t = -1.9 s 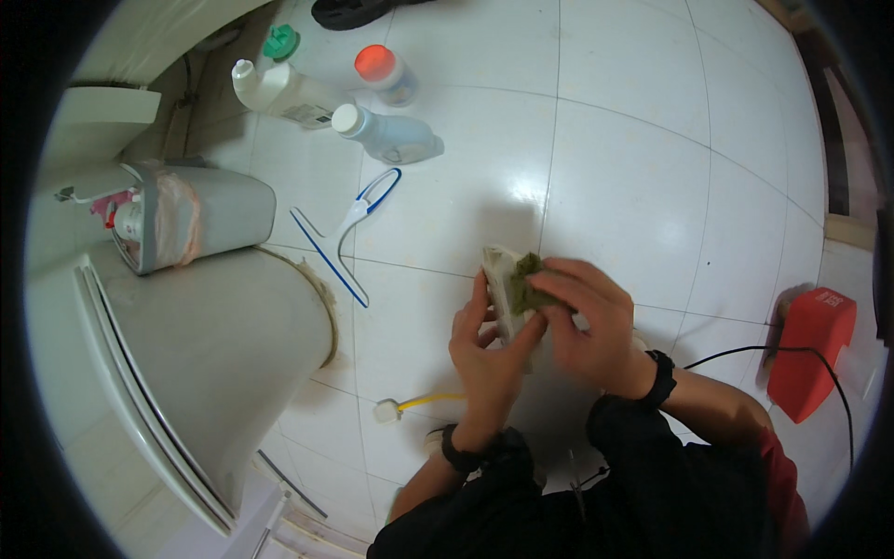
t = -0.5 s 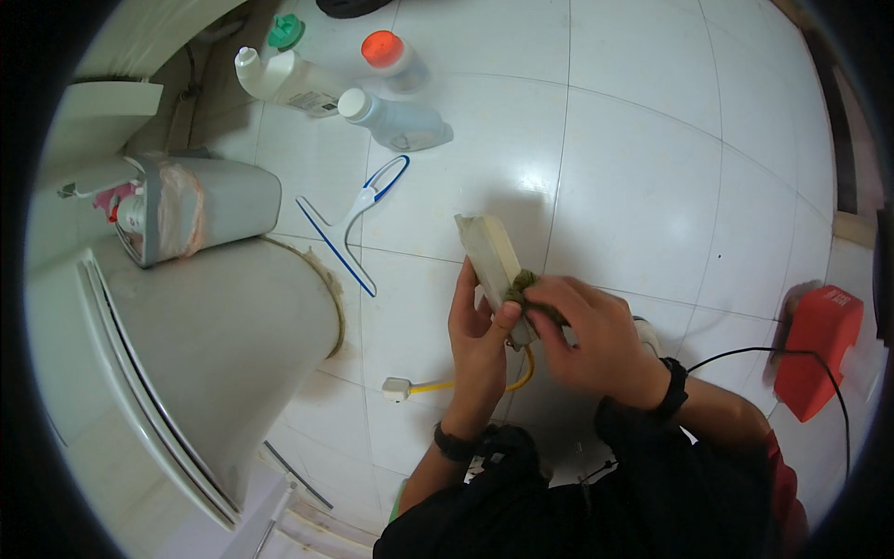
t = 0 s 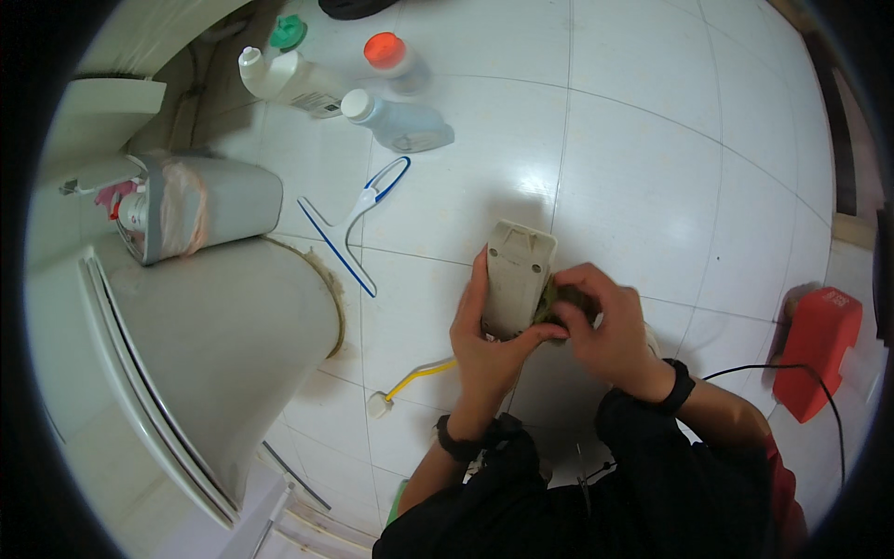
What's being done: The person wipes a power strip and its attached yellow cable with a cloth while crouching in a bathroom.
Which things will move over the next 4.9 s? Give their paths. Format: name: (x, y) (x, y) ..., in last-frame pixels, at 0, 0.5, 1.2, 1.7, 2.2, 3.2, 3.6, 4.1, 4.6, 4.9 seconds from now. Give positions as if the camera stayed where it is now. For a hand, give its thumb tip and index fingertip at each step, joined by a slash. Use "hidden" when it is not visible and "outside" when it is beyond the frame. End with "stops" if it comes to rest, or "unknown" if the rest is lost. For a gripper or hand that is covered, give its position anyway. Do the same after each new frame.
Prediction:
white power strip with yellow cable: (515, 281) (515, 283) (520, 280) (519, 279) (521, 270) (527, 276) (514, 274) (519, 279) (541, 287) (546, 298)
olive green cloth: (566, 305) (544, 271) (535, 280) (529, 283) (542, 271) (540, 252) (528, 278) (536, 299) (549, 229) (562, 227)
left hand: (563, 327)/(484, 249) (554, 311)/(481, 248) (555, 321)/(492, 258) (547, 322)/(497, 265) (472, 286)/(516, 263) (492, 292)/(520, 271) (482, 289)/(518, 274) (482, 287)/(518, 276) (510, 290)/(538, 267) (512, 302)/(532, 269)
right hand: (564, 300)/(561, 273) (561, 292)/(553, 266) (548, 316)/(520, 299) (548, 314)/(520, 305) (541, 334)/(522, 321) (566, 311)/(525, 310) (562, 323)/(524, 326) (562, 338)/(517, 340) (563, 257)/(535, 229) (576, 251)/(548, 227)

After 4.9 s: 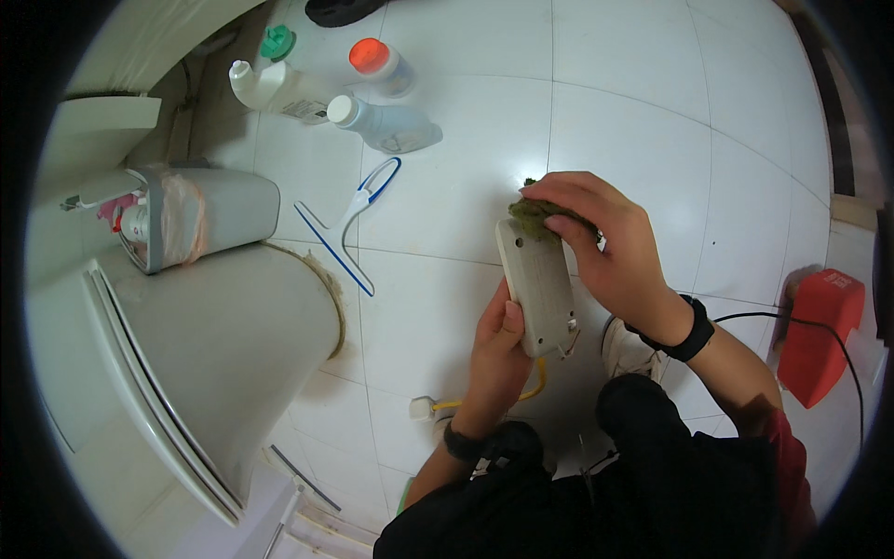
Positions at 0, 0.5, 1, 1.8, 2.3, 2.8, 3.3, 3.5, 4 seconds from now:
white power strip with yellow cable: (538, 286) (542, 285) (539, 290) (525, 291) (523, 284) (509, 285) (458, 267) (476, 258) (479, 276)
olive green cloth: (548, 214) (569, 211) (577, 228) (549, 235) (548, 278) (563, 246) (508, 318) (497, 315) (537, 336)
left hand: (502, 291)/(523, 258) (521, 311)/(513, 257) (536, 316)/(511, 256) (520, 311)/(488, 259) (520, 310)/(491, 262) (508, 307)/(487, 252) (446, 293)/(429, 242) (472, 300)/(440, 234) (489, 289)/(488, 255)
right hand: (563, 238)/(533, 215) (580, 203)/(560, 185) (597, 254)/(570, 230) (572, 279)/(546, 249) (577, 295)/(551, 276) (584, 266)/(561, 225) (539, 342)/(501, 311) (534, 339)/(505, 314) (529, 374)/(515, 360)

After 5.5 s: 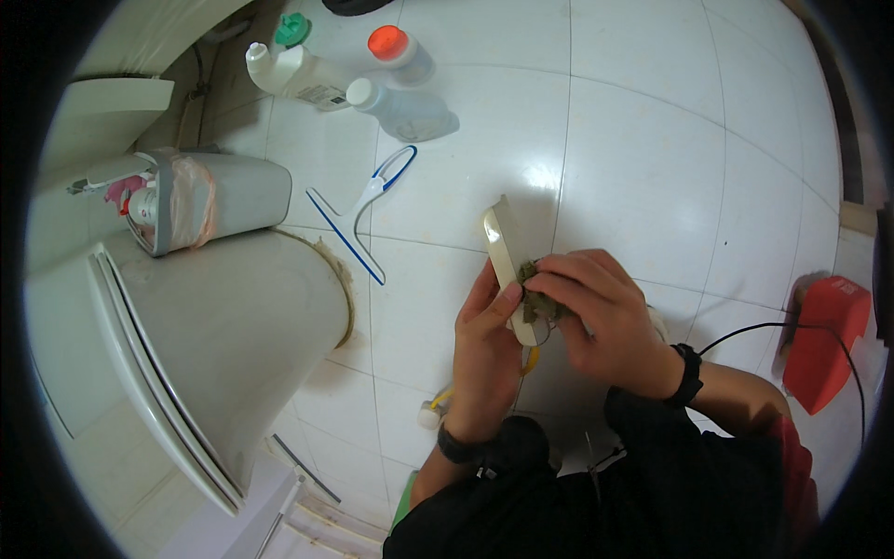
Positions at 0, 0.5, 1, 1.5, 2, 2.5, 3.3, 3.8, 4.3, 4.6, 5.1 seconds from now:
white power strip with yellow cable: (511, 273) (514, 273) (538, 280) (520, 275) (520, 265) (493, 285) (490, 279) (470, 260) (413, 255) (326, 226) (340, 264)
olive green cloth: (541, 292) (547, 303) (566, 238) (555, 235) (569, 235) (538, 294) (528, 292) (534, 241) (560, 288) (532, 322) (502, 305)
left hand: (505, 282)/(514, 252) (511, 284)/(516, 254) (534, 293)/(539, 255) (502, 288)/(508, 245) (481, 272)/(495, 239) (460, 298)/(479, 247) (497, 276)/(474, 240) (528, 298)/(444, 221) (450, 263)/(415, 201) (327, 233)/(337, 151) (278, 270)/(338, 206)
right hand: (560, 320)/(537, 297) (571, 316)/(548, 294) (571, 254)/(556, 219) (559, 221)/(536, 206) (567, 222)/(546, 197) (527, 278)/(512, 264) (535, 308)/(518, 265) (554, 263)/(520, 228) (556, 300)/(529, 252) (515, 334)/(500, 269) (510, 266)/(477, 275)

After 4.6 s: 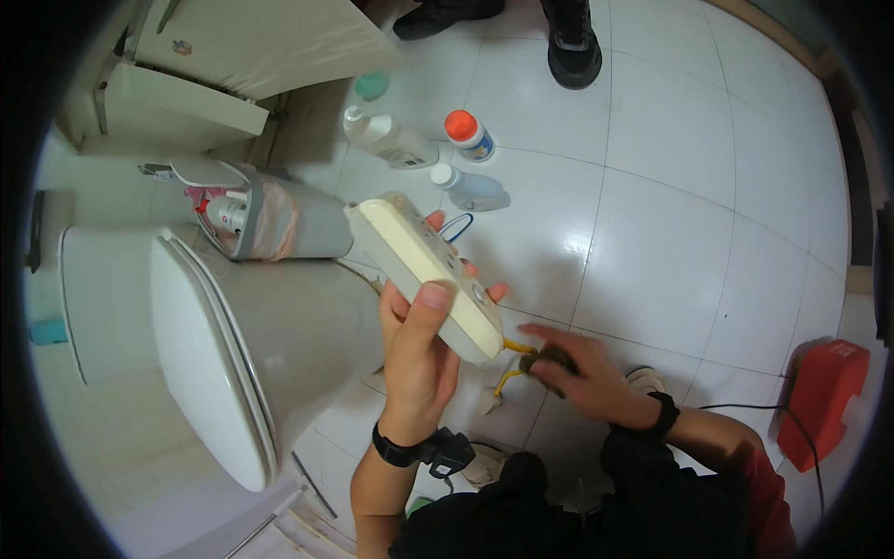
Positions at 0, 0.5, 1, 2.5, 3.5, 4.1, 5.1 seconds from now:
white power strip with yellow cable: (427, 277) (424, 302) (452, 296) (455, 278) (450, 289) (446, 271) (455, 195)
olive green cloth: (550, 366) (531, 347) (544, 367) (564, 365) (560, 338) (571, 369) (713, 340)
left hand: (439, 284)/(433, 223) (386, 298)/(424, 260) (423, 272)/(454, 255) (433, 251)/(460, 249) (440, 269)/(454, 262) (426, 242)/(450, 238) (415, 137)/(468, 169)
right hand: (536, 373)/(532, 324) (540, 320)/(517, 324) (529, 359)/(524, 351) (547, 368)/(556, 341) (534, 343)/(548, 328) (551, 370)/(564, 355) (692, 360)/(681, 328)

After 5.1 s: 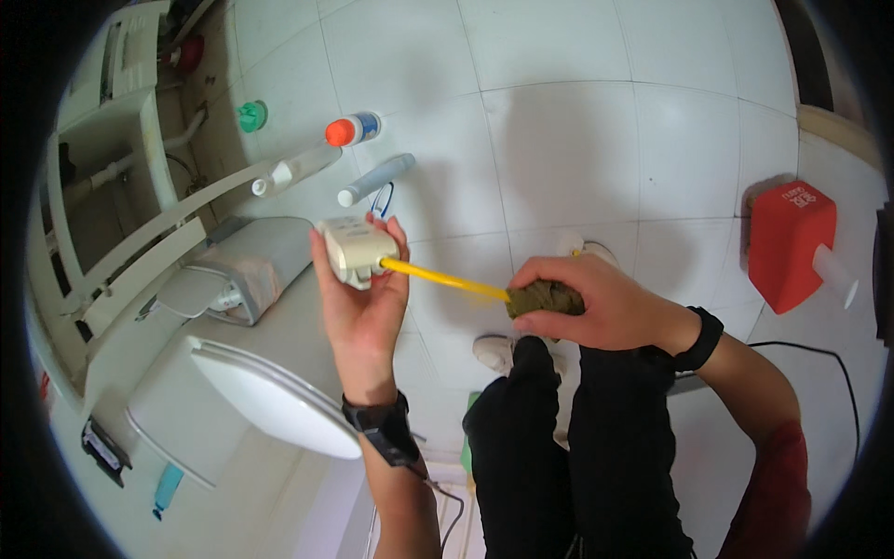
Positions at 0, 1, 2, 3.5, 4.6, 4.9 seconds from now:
white power strip with yellow cable: (358, 247) (166, 52) (161, 41) (154, 75) (156, 99) (152, 108)
olive green cloth: (545, 300) outside outside hidden outside outside
left hand: (312, 235)/(356, 218) (118, 89)/(203, 19) (122, 92)/(177, 40) (136, 117)/(168, 47) (136, 125)/(177, 72) (128, 139)/(173, 87)
right hand: (520, 325)/(519, 297) (189, 8)/outside (159, 3)/outside (146, 9)/(163, 20) (166, 1)/(185, 4) (161, 19)/(185, 16)

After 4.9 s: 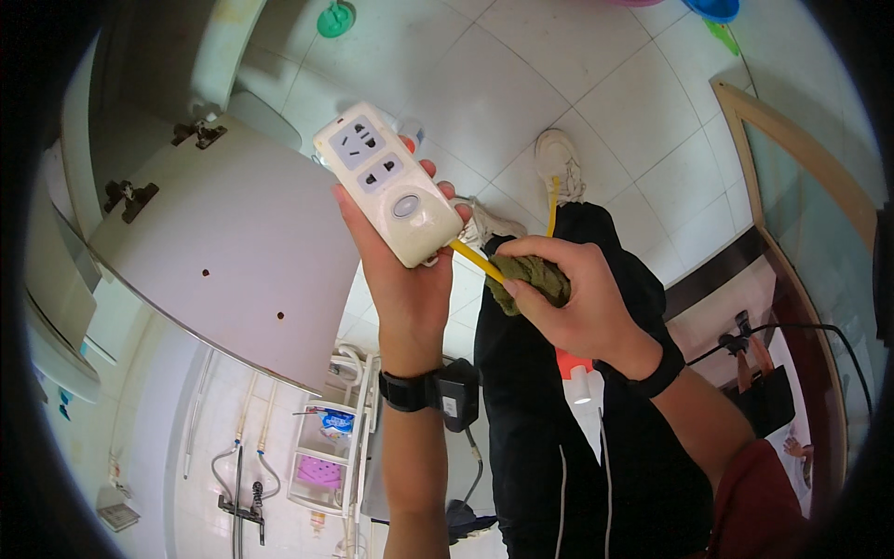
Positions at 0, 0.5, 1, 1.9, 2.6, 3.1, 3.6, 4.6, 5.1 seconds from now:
white power strip with yellow cable: (388, 183) (386, 180) (389, 179) (391, 182) (383, 184) (399, 171) (450, 165) (421, 139) (518, 196)
left hand: (344, 189)/(403, 147) (334, 185)/(398, 140) (336, 184)/(399, 142) (339, 186)/(401, 146) (338, 188)/(396, 151) (345, 186)/(408, 145) (470, 227)/(495, 222) (453, 224)/(475, 218) (476, 246)/(510, 249)
right hand: (508, 288)/(506, 266) (511, 281)/(497, 259) (512, 287)/(498, 259) (502, 288)/(490, 257) (502, 290)/(486, 261) (497, 276)/(485, 253) (506, 261)/(509, 244) (510, 293)/(518, 270) (504, 287)/(505, 260)

